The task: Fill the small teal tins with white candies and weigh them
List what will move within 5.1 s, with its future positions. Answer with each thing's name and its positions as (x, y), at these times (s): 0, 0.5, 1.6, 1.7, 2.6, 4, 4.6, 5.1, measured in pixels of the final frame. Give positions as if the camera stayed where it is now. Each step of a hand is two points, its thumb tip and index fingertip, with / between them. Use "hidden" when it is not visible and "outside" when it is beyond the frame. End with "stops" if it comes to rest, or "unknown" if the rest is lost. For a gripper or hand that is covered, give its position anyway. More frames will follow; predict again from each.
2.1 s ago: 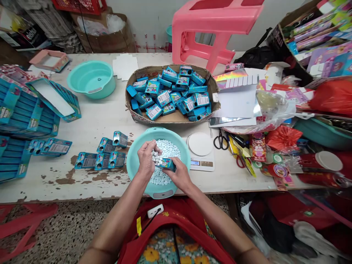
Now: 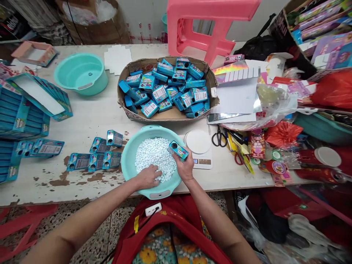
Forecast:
small teal candy tin: (178, 150) (161, 165) (161, 163) (162, 164) (174, 158) (203, 138) stops
small teal candy tin: hidden hidden hidden hidden hidden (165, 154) (172, 163) (174, 160)
handful of white candies: hidden (146, 161) (151, 156) (151, 158) hidden hidden hidden (153, 173)
left hand: (160, 181)/(160, 176) (148, 152)/(148, 154) (149, 143)/(149, 146) (150, 143)/(149, 144) (152, 142)/(152, 143) (160, 154)/(162, 153) (163, 175)/(155, 165) (159, 166)/(158, 165)
right hand: (175, 154)/(181, 149) (160, 170)/(161, 163) (160, 170)/(162, 162) (160, 169)/(163, 161) (173, 162)/(177, 153) (174, 168)/(185, 151) (168, 167)/(175, 159) (170, 164)/(177, 157)

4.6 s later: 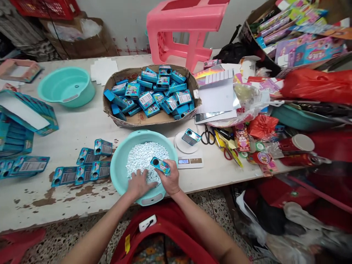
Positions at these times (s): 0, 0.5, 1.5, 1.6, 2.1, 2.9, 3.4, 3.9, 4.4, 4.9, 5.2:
small teal candy tin: (160, 165) (161, 162) (146, 171) (145, 172) (146, 167) (155, 164) (166, 157) (153, 165) (142, 171) stops
handful of white candies: hidden (142, 178) (135, 165) (135, 165) (135, 163) hidden hidden (134, 167) (130, 165) (131, 164) hidden
left hand: (154, 180)/(147, 170) (148, 170)/(147, 170) (134, 153)/(134, 154) (134, 152)/(134, 152) (134, 150)/(135, 151) (135, 148)/(137, 148) (160, 186)/(159, 185) (141, 160)/(139, 164) (126, 151)/(127, 157) (128, 148)/(131, 156) (130, 148)/(133, 157)
right hand: (157, 170)/(163, 161) (158, 167)/(164, 159) (142, 176)/(145, 166) (142, 175)/(145, 166) (142, 172)/(146, 163) (153, 170)/(158, 161) (165, 159)/(172, 154) (151, 169)/(155, 162) (139, 176)/(142, 167) stops

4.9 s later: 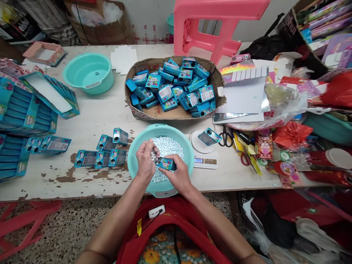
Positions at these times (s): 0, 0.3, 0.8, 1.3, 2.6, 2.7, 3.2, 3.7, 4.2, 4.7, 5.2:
small teal candy tin: (209, 137) (209, 137) (209, 137) (209, 137) (174, 156) (174, 154) (211, 137) stops
small teal candy tin: (166, 164) (166, 163) (168, 160) (216, 186) (205, 177) stops
right hand: (160, 167)/(165, 158) (161, 166)/(165, 157) (162, 165)/(167, 156) (212, 192)/(217, 182) (171, 159)/(173, 149) (172, 158)/(174, 148) (210, 139)/(215, 133) (233, 156)/(234, 153) (233, 172)/(232, 170) (228, 159)/(228, 156) (211, 141)/(215, 136)

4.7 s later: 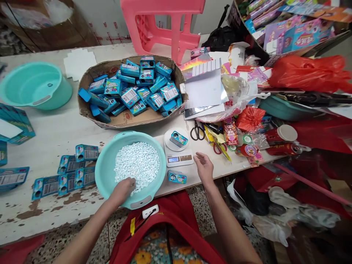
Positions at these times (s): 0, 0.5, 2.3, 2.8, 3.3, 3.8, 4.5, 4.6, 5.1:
small teal candy tin: (178, 139) (179, 139) (59, 157) stops
small teal candy tin: (177, 177) (177, 177) (179, 173) (179, 139) (179, 139) (164, 145) (138, 167) (146, 165) (176, 137)
handful of white candies: hidden hidden hidden hidden (127, 173) (121, 164) hidden hidden hidden
left hand: (133, 186)/(133, 188) (137, 186)/(138, 184) (61, 159)/(52, 148) (149, 183)/(148, 181) (130, 163)/(135, 167) (121, 150)/(124, 160) (111, 149)/(118, 160) (127, 159)/(126, 158) (142, 129)/(140, 124)
right hand: (195, 157)/(197, 153) (176, 143)/(180, 136) (177, 176)/(180, 167) (182, 147)/(189, 138) (193, 152)/(196, 146) (161, 150)/(166, 140) (137, 173)/(140, 162) (145, 170)/(149, 158) (176, 140)/(182, 132)

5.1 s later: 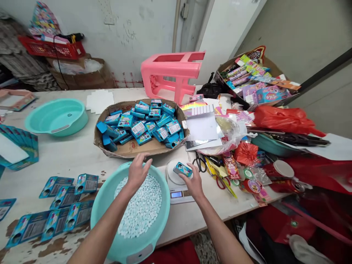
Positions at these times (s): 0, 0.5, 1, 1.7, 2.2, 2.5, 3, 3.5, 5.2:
small teal candy tin: (56, 186) (56, 186) (56, 186) (56, 186) (56, 186) (56, 186) (56, 186) (56, 186) (42, 192)
small teal candy tin: (183, 170) (185, 170) (185, 170) (181, 178) (151, 204) (143, 209) (103, 232) outside outside
small teal candy tin: hidden (163, 133) (181, 183) (185, 215) (188, 217) stops
small teal candy tin: (64, 197) (64, 197) (64, 197) (64, 197) (64, 197) (64, 197) (64, 197) (64, 197) (35, 207)
left hand: (153, 161)/(152, 156) (166, 133)/(164, 135) (181, 179)/(180, 173) (183, 185)/(183, 174) (127, 187)/(140, 188) (118, 200)/(129, 195) outside/(83, 228) outside (54, 190)/(59, 179)
right hand: (182, 173)/(188, 164) (208, 184)/(209, 179) (189, 193)/(198, 172) (186, 220)/(196, 199) (151, 213)/(152, 200) (142, 218)/(145, 204) (91, 256)/(100, 230) (145, 221)/(151, 203) unknown

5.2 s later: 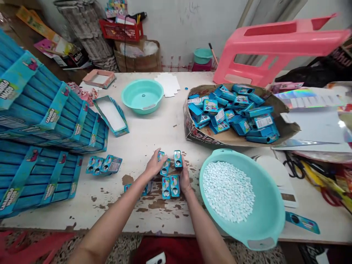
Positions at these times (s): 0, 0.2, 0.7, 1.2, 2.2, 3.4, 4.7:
small teal candy tin: (162, 157) (162, 157) (147, 152) (100, 142) stops
small teal candy tin: (129, 188) (129, 188) (129, 188) (129, 188) (112, 171) (113, 162) (119, 163)
small teal candy tin: (147, 188) (147, 188) (147, 188) (147, 188) (123, 168) (120, 159) (127, 159)
small teal candy tin: (166, 187) (166, 187) (166, 187) (166, 187) (131, 167) (126, 156) (133, 154)
small teal candy tin: (175, 186) (175, 186) (175, 186) (175, 186) (138, 160) (132, 151) (132, 142)
small teal candy tin: (165, 168) (165, 168) (152, 163) (102, 147) stops
small teal candy tin: hidden (174, 157) (157, 149) (157, 149) (157, 149) (156, 150) (139, 136)
small teal candy tin: (91, 164) (91, 164) (91, 164) (91, 164) (91, 164) (88, 162) (96, 156)
small teal candy tin: (111, 164) (111, 164) (111, 164) (111, 164) (111, 164) (111, 164) (116, 159)
left hand: (167, 157)/(161, 149) (169, 158)/(161, 148) (151, 151)/(148, 149) (130, 206)/(119, 190) (125, 174)/(111, 169) (82, 167)/(84, 165) (95, 158)/(97, 153)

